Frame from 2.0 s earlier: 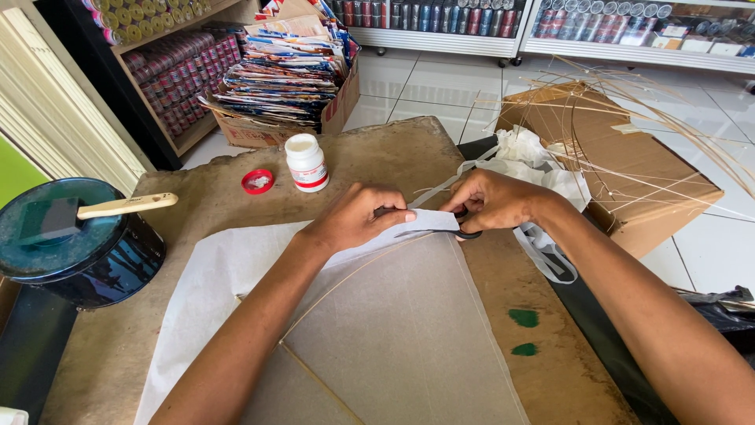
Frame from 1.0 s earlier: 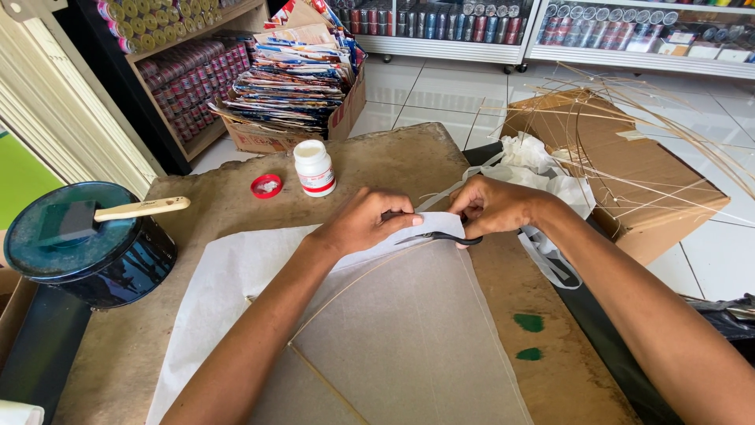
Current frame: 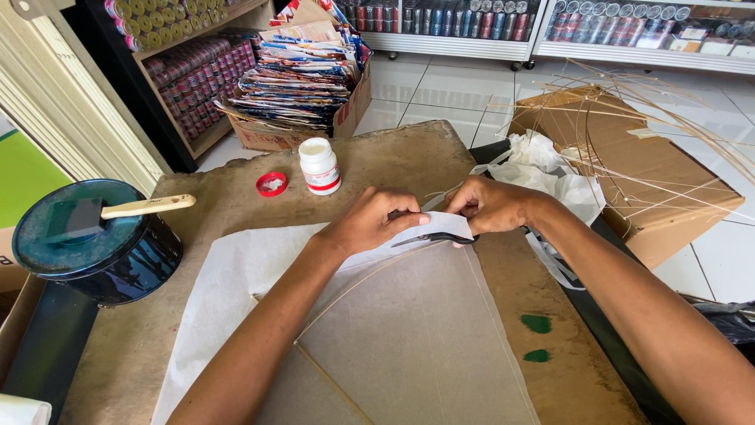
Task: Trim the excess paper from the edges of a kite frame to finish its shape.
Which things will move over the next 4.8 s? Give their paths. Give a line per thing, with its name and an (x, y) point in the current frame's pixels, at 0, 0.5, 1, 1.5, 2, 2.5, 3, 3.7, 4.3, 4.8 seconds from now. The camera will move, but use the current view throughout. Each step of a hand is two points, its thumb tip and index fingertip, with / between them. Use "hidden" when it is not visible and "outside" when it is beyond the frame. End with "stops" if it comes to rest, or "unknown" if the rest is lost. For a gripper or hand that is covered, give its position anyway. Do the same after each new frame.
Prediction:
black-handled scissors: (444, 236) (441, 236) (443, 236) (441, 237) (437, 237) (434, 236) (431, 238) stops
left hand: (422, 223)/(413, 226) (422, 222)/(414, 223) (375, 226)/(364, 226) (382, 223)/(369, 225) (384, 222)/(370, 225) (384, 220)/(369, 224) (385, 221)/(372, 225) (386, 220)/(371, 225) (371, 206)/(359, 212) (335, 226)/(335, 221)
right hand: (450, 254)/(436, 241) (446, 254)/(436, 240) (452, 256)/(464, 245) (451, 255)/(455, 246) (448, 258)/(451, 249) (444, 259)/(448, 248) (437, 261)/(447, 247) (435, 262)/(446, 244) (435, 261)/(441, 243) (436, 271)/(440, 248)

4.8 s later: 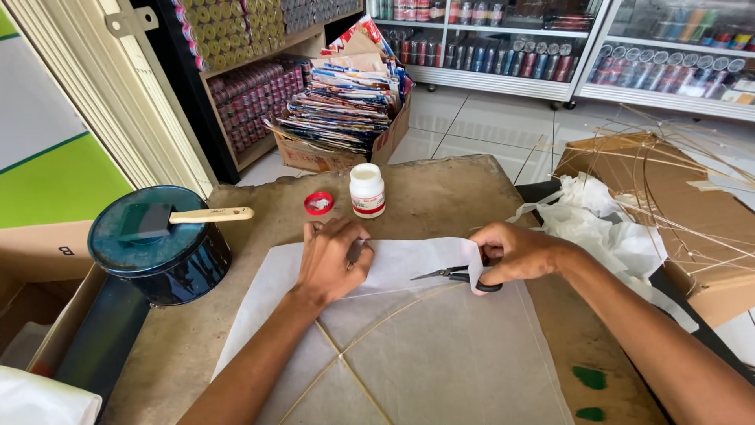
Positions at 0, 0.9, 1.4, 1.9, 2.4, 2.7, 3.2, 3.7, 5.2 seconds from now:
black-handled scissors: (460, 273) (455, 276) (453, 279) (454, 281) (450, 280) (449, 280) (445, 279) (440, 278) (426, 274)
left hand: (367, 248)/(367, 243) (367, 243)/(370, 245) (369, 245)/(372, 245) (385, 248)/(384, 249) stops
right hand: (465, 304)/(470, 281) (461, 298)/(466, 282) (462, 297)/(463, 282) (459, 294)/(446, 273) (461, 294)/(442, 270) (458, 294)/(442, 269) (453, 293)/(442, 277) (451, 291)/(440, 271) (439, 288)/(445, 275)

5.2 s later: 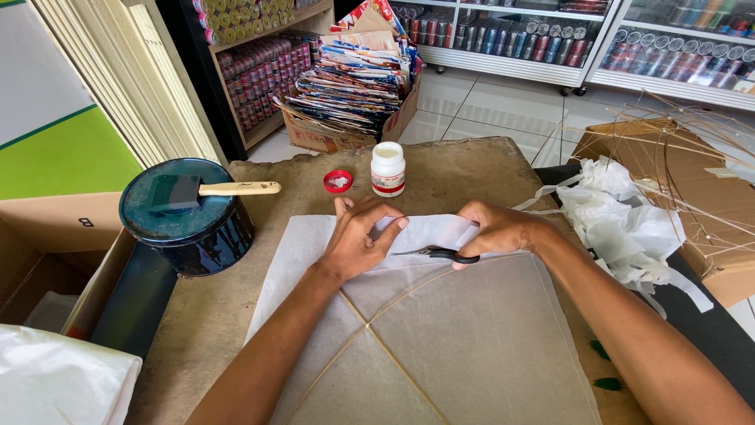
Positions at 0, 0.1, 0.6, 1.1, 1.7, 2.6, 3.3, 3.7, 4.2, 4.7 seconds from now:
left hand: (404, 222)/(403, 224) (405, 220)/(403, 222) (405, 219)/(403, 222) (405, 219)/(404, 222) (400, 217)/(403, 217) (388, 219)/(392, 218) stops
right hand: (455, 266)/(460, 254) (453, 267)/(458, 255) (450, 269)/(456, 252) (446, 269)/(454, 254) (441, 270)/(444, 255) (465, 268)/(462, 249) (460, 263)/(460, 249) (460, 266)/(453, 248) (456, 268)/(450, 251) (450, 268)/(448, 252)

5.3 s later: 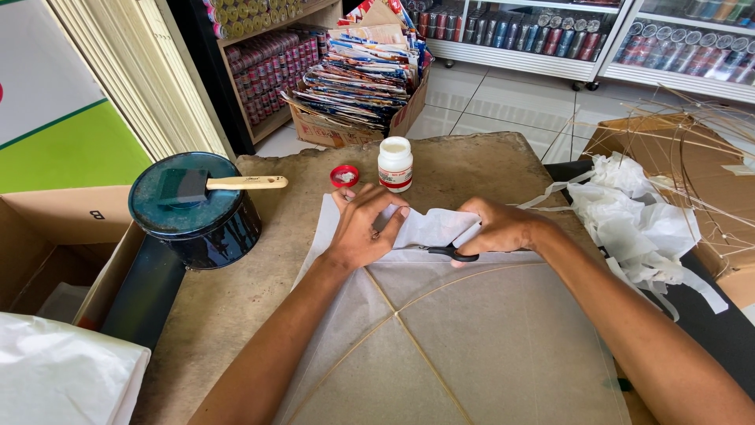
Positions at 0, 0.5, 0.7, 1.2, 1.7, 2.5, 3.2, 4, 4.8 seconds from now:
black-handled scissors: (444, 250) (440, 251) (439, 251) (445, 250) (448, 249) (439, 247) (437, 249) (432, 247) (427, 248)
left hand: (402, 212)/(406, 212) (403, 211)/(406, 211) (403, 210)/(407, 211) (398, 210)/(401, 203) (374, 208)/(376, 205) (379, 202)/(382, 201) stops
right hand: (454, 266)/(459, 249) (450, 267)/(456, 250) (446, 267)/(454, 250) (453, 263)/(455, 240) (458, 263)/(462, 246) (445, 264)/(448, 230) (445, 264)/(447, 240) (443, 264)/(444, 238) (437, 266)/(439, 241)

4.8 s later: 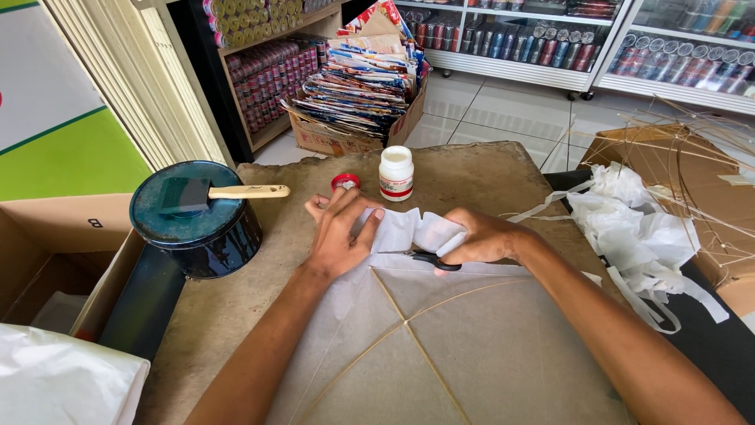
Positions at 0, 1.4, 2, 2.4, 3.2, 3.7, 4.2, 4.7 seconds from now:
left hand: (379, 212)/(382, 212) (374, 214)/(379, 213) (375, 214)/(381, 212) (376, 214)/(382, 211) (377, 213)/(381, 212) (375, 212)/(380, 206) (361, 210)/(364, 208) (360, 206)/(364, 208)
right hand: (434, 275)/(437, 250) (429, 272)/(436, 253) (428, 271)/(433, 254) (427, 270)/(431, 248) (422, 270)/(429, 251) (420, 269)/(427, 254) (425, 271)/(428, 253) (419, 272)/(420, 251)

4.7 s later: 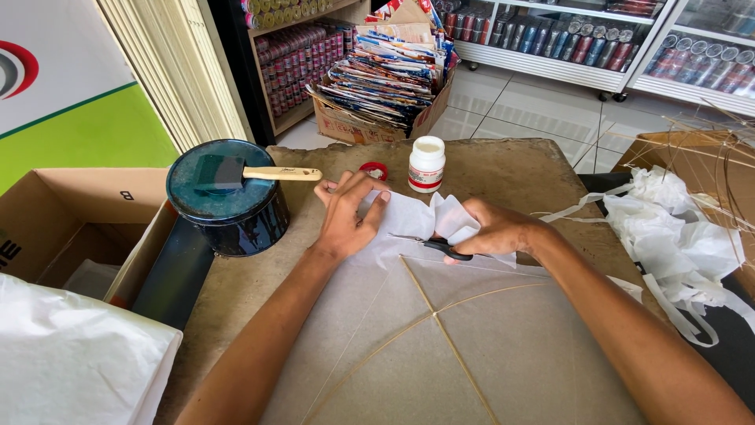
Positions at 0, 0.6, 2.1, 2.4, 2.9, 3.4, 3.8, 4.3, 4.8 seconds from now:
right hand: (442, 265)/(443, 245) (443, 263)/(444, 246) (438, 263)/(446, 235) (437, 261)/(448, 245) (430, 263)/(441, 247) (430, 263)/(438, 246) (427, 266)/(436, 248) (422, 267)/(431, 231) (426, 267)/(434, 248)

